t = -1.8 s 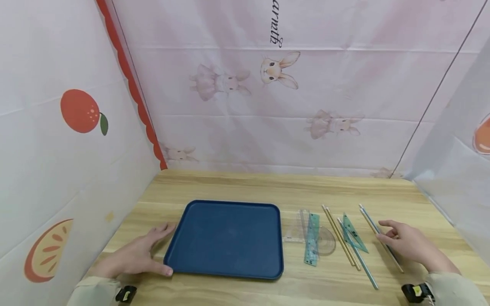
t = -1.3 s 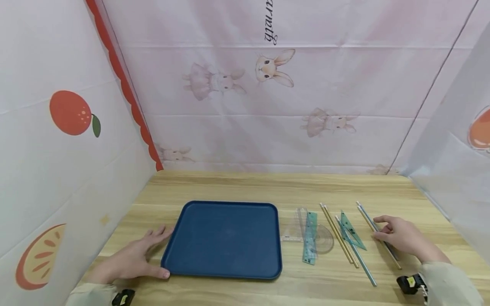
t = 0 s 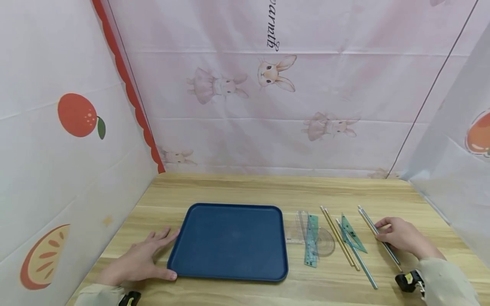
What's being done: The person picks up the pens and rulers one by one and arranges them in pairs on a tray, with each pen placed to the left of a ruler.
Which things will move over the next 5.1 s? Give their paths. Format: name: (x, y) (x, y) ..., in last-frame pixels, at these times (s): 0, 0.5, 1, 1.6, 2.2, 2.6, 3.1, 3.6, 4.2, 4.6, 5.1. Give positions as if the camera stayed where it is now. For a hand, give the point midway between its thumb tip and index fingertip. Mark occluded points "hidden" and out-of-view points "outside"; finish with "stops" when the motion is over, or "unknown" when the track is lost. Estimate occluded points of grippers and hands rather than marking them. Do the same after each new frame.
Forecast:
light blue pencil: (380, 235) (376, 225) (357, 213) (329, 214) (301, 216) (284, 220) (260, 225) (236, 234) (212, 235) (207, 235) (198, 234)
right hand: (372, 233) (369, 220) (353, 210) (324, 206) (295, 208) (278, 212) (255, 216) (230, 225) (207, 227) (201, 227) (193, 225)

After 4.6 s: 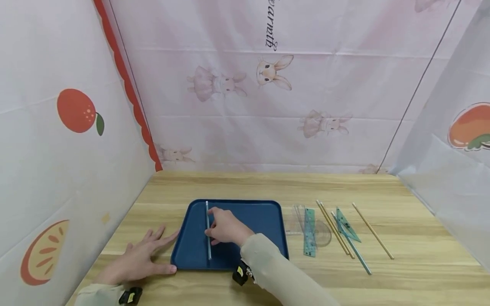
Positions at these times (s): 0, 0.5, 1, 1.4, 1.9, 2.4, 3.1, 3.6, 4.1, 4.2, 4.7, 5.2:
light blue pencil: (208, 229) (199, 229) (195, 233) (191, 234) stops
right hand: (202, 222) (194, 221) (189, 224) (186, 225) (184, 226) (184, 226) (187, 227) (192, 223) (203, 219) (204, 218) (214, 216) (226, 214)

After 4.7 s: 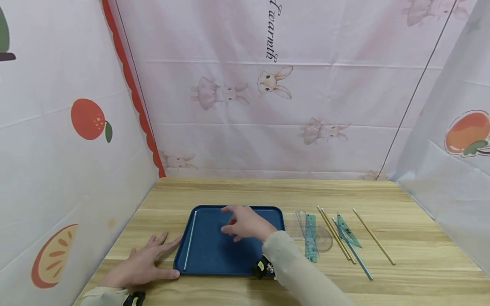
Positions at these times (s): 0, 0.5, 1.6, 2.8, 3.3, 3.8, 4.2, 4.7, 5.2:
right hand: (217, 220) (229, 218) (251, 217) (271, 220) (279, 222) (284, 221) (291, 219) (299, 218) (302, 220)

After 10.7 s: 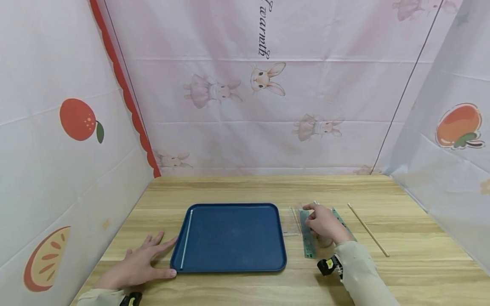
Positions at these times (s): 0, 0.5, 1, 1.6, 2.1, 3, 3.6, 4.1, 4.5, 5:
clear straight ruler: (307, 230) (303, 229) (297, 226) (280, 225) (260, 227) (232, 231) (215, 234) (204, 240) (199, 243) (196, 241)
right hand: (301, 215) (299, 213) (293, 212) (278, 210) (256, 211) (229, 215) (214, 220) (204, 226) (199, 226) (197, 225)

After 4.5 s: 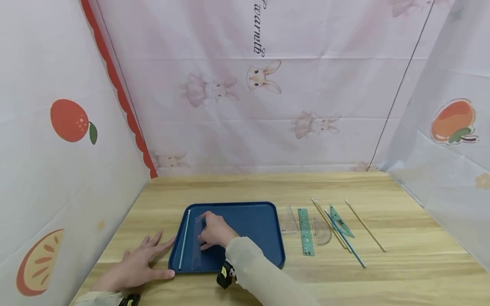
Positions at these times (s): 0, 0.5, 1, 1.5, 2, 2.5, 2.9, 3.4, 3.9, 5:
right hand: (197, 226) (195, 225) (192, 226) (192, 227) (192, 229) (193, 231) (202, 227) (213, 221) (230, 214) (267, 208)

